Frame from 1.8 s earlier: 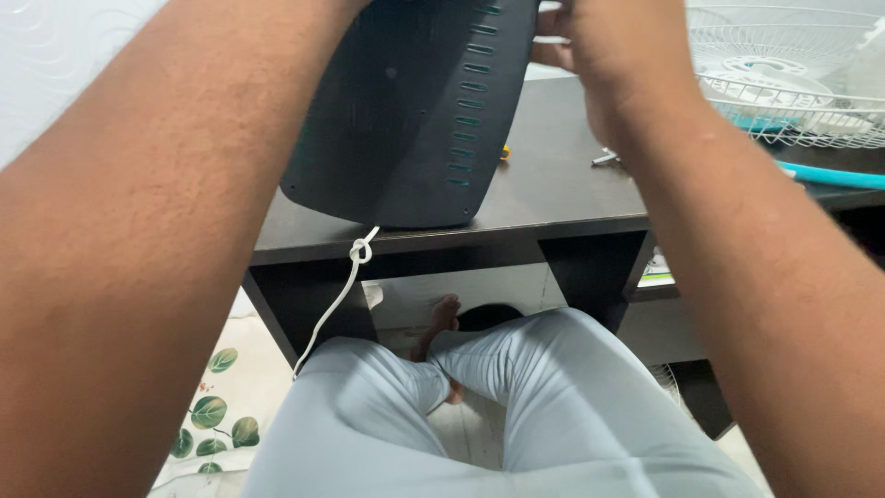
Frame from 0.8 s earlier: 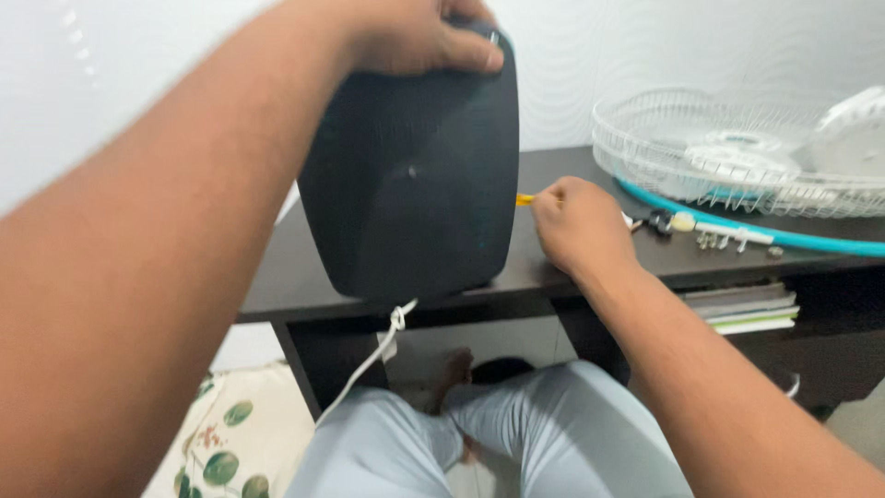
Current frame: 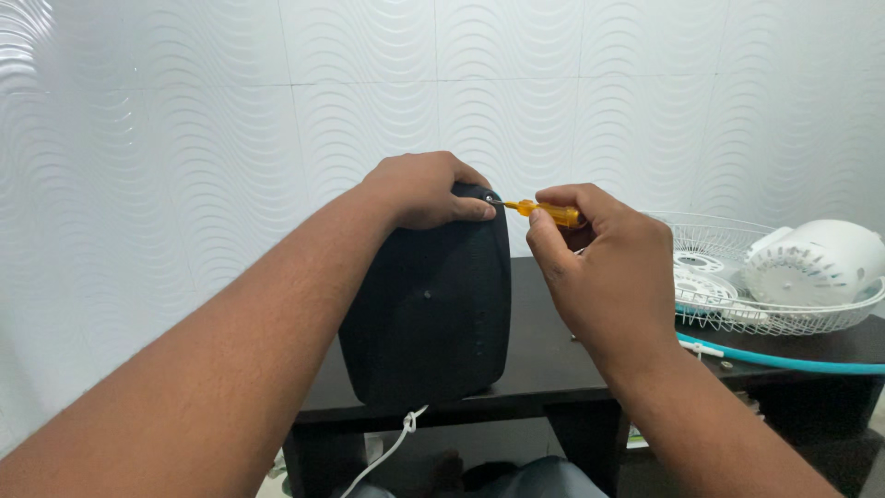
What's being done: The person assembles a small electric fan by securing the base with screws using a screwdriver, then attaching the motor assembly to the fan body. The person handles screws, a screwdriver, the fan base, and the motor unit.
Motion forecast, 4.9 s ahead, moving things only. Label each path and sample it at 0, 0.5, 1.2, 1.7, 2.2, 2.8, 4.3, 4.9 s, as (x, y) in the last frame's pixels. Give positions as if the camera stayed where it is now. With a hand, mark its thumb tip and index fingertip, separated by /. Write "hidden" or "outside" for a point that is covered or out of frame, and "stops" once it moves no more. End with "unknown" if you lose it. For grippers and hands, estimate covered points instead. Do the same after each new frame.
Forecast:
yellow-handled screwdriver: (541, 210) (536, 207) (532, 201) (529, 197) (527, 199) (524, 200) (528, 179) (529, 187)
left hand: (489, 218)/(482, 196) (490, 224)/(483, 201) (490, 225)/(479, 203) (489, 226)/(480, 204) (487, 228)/(476, 204) (486, 225)/(472, 204) stops
right hand: (538, 214)/(542, 200) (534, 210)/(540, 203) (530, 206)/(533, 198) (524, 202)/(529, 194) (523, 209)/(541, 187) (521, 205)/(545, 199) (501, 184)/(533, 185) (508, 180)/(521, 197)

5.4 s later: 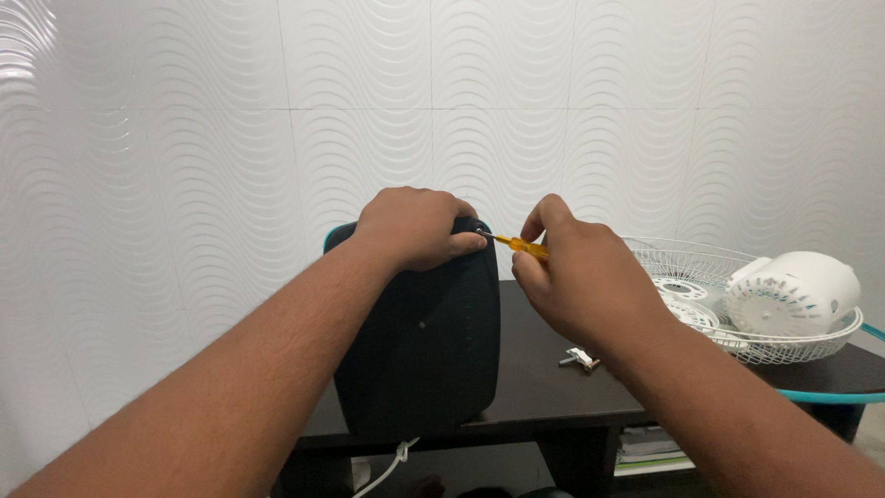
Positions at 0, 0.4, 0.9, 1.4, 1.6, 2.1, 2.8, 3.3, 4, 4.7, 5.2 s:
yellow-handled screwdriver: (526, 246) (504, 239) (506, 242) (520, 237) (501, 231) (524, 228) (504, 227) (528, 225) (502, 227) (521, 221) (495, 225)
right hand: (521, 259)/(540, 241) (513, 233)/(536, 270) (514, 249)/(524, 254) (513, 250)/(526, 230) (508, 233)/(526, 242) (512, 238)/(521, 226) (510, 222)/(531, 233) (507, 232)/(526, 232) (506, 219)/(526, 235) (504, 232)/(524, 237) (502, 227)/(513, 238)

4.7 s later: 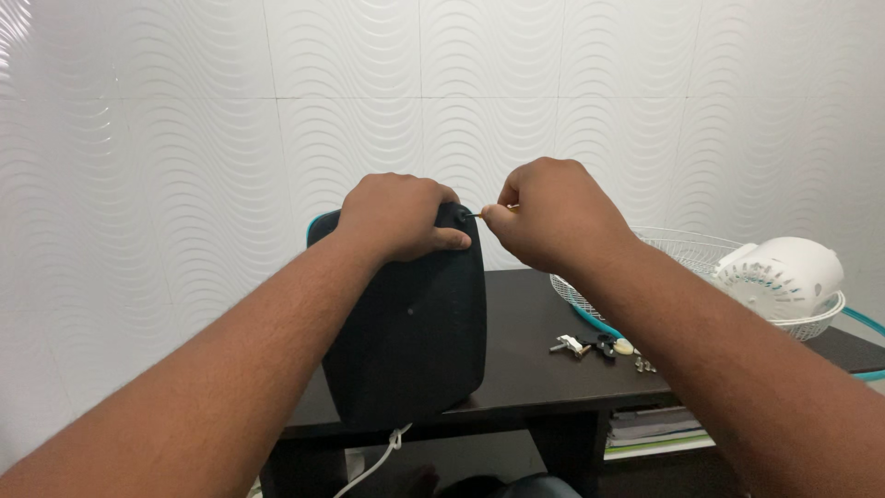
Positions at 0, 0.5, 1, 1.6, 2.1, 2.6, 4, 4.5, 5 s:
yellow-handled screwdriver: (507, 209) (481, 213) (492, 216) (477, 219) (476, 218) hidden (598, 324) (606, 330) (597, 333)
left hand: (467, 252)/(443, 214) (463, 252)/(441, 216) (463, 252)/(440, 215) (463, 253)/(441, 212) (460, 251)/(437, 214) (468, 251)/(452, 194) (385, 368)/(348, 347) stops
right hand: (490, 220)/(510, 225) (488, 215)/(500, 227) (490, 227)/(495, 222) (484, 223)/(487, 218) (483, 215)/(484, 231) (470, 330)/(477, 352) (586, 334)/(596, 331) (601, 355)/(617, 343) (604, 351)/(612, 343)

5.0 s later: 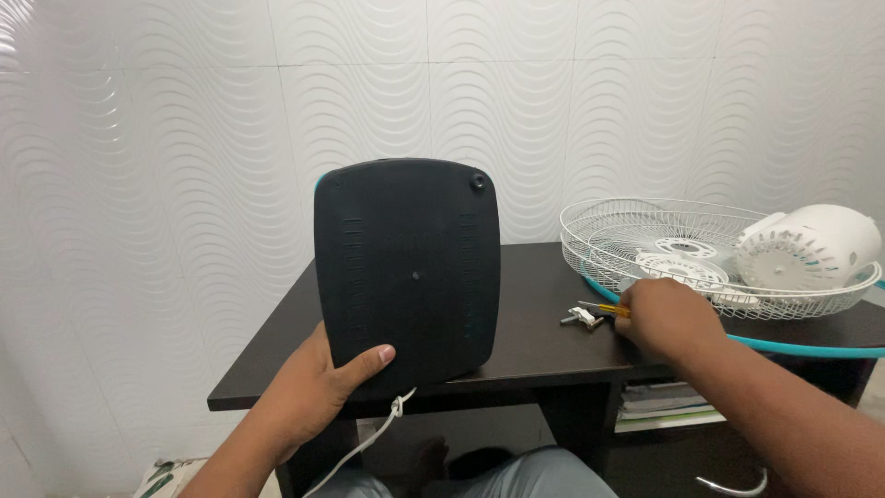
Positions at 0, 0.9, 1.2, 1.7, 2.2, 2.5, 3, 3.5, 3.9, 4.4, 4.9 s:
black fan base: (415, 275) (416, 280) (416, 278) (434, 268) (371, 240) (375, 242) (382, 246) (398, 252) (433, 264) stops
yellow-handled screwdriver: (613, 310) (616, 319) (605, 323) (586, 321) (592, 322) (593, 319) (589, 321) (583, 315) (590, 314) (553, 325) (549, 342)
black rubber foot with screw: (478, 181) (480, 185) (479, 184) (511, 200) (417, 144) (424, 146) (434, 151) (459, 165) (506, 192) stops
black rubber foot with screw: hidden (579, 301) (565, 310) (554, 336) (557, 334) (562, 329) (560, 330) (561, 334) (563, 333) (522, 349) (507, 355)
left hand: (397, 346)/(354, 328) (399, 347)/(355, 330) (397, 345)/(359, 325) (393, 320)/(376, 319) (353, 298)/(363, 307) (357, 300)/(366, 309) (360, 304)/(370, 307) (371, 306)/(370, 317) (398, 315)/(364, 311) (475, 342)/(451, 328) (493, 362)/(519, 355)
right hand: (620, 329)/(629, 320) (590, 294)/(574, 301) (573, 305)/(561, 315) (561, 331)/(553, 328) (565, 334)/(556, 332) (568, 328)/(560, 325) (564, 327)/(557, 328) (565, 320)/(560, 338) (572, 319)/(561, 334) (531, 333)/(516, 348) (516, 338)/(499, 349)

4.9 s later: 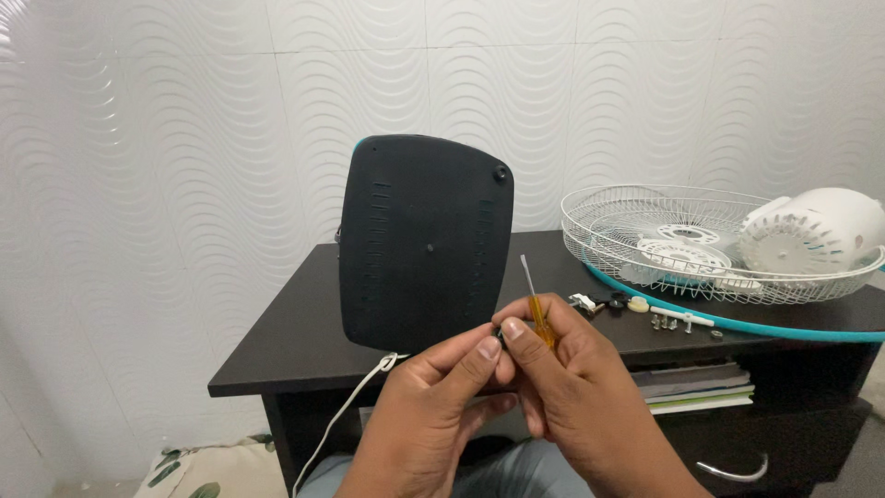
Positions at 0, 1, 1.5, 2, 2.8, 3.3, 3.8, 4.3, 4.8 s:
yellow-handled screwdriver: (541, 320) (542, 349) (540, 352) (535, 360) (528, 370) (521, 367) (524, 373) (521, 371) (512, 357)
black rubber foot with screw: (499, 333) (495, 352) (492, 353) (489, 357) (484, 364) (481, 367) (488, 369) (495, 372) (500, 374)
left hand: (486, 340)/(512, 334) (491, 353)/(503, 350) (487, 353)/(495, 352) (484, 359)/(489, 347) (483, 367)/(484, 356) (482, 368)/(486, 356) (481, 377)/(489, 357) (486, 377)/(493, 363) (488, 376)/(494, 372)
right hand: (508, 316)/(492, 328) (515, 351)/(512, 359) (507, 348)/(507, 364) (500, 351)/(499, 372) (503, 370)/(505, 384) (498, 381)/(505, 393) (497, 372)/(500, 366) (499, 371)/(502, 389) (519, 365)/(513, 403)

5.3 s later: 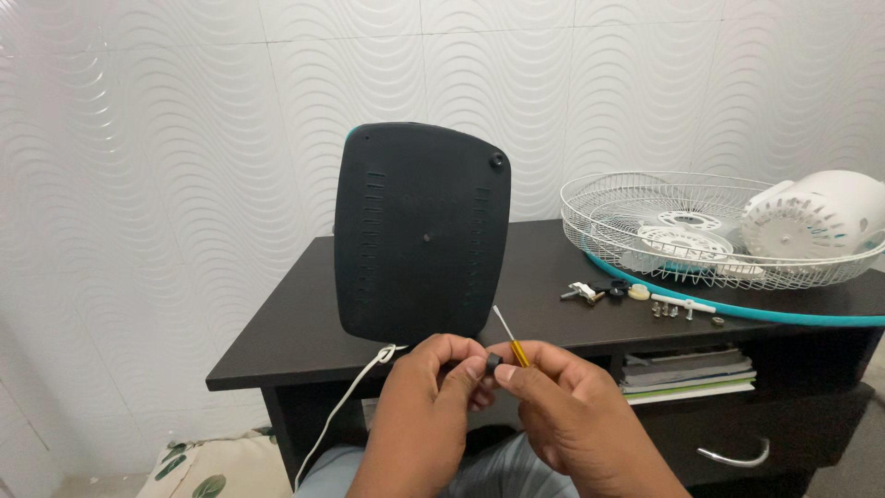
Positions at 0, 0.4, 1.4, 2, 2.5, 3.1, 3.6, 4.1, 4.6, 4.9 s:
black fan base: (427, 237) (427, 237) (383, 213) (390, 218) (402, 220) (406, 223) (394, 231) (399, 234) (430, 195) (430, 178)
yellow-handled screwdriver: (519, 350) (515, 339) (509, 297) (502, 280) (501, 285) (496, 285) (493, 284) (506, 280) (500, 269) (496, 260)
black rubber foot with screw: (498, 160) (498, 160) (428, 109) (435, 116) (455, 124) (460, 128) (444, 130) (437, 126) (504, 123) (512, 121)
black rubber foot with screw: (494, 364) (492, 359) (498, 310) (491, 294) (490, 295) (484, 296) (480, 300) (488, 295) (486, 285) (476, 277)
left hand: (478, 357)/(489, 369) (482, 350)/(500, 362) (353, 254)/(373, 275) (363, 262)/(364, 278) (372, 262)/(370, 278) (374, 266)/(371, 286) (372, 282)/(307, 288) (460, 312)/(460, 352) (456, 314)/(442, 323) (458, 281)/(442, 265)
right hand: (503, 359)/(494, 368) (494, 347)/(493, 368) (501, 313)/(497, 317) (498, 297)/(492, 303) (491, 302)/(490, 305) (483, 297)/(481, 289) (478, 300)/(471, 294) (491, 295)/(486, 300) (488, 285)/(478, 284) (482, 273)/(476, 289)

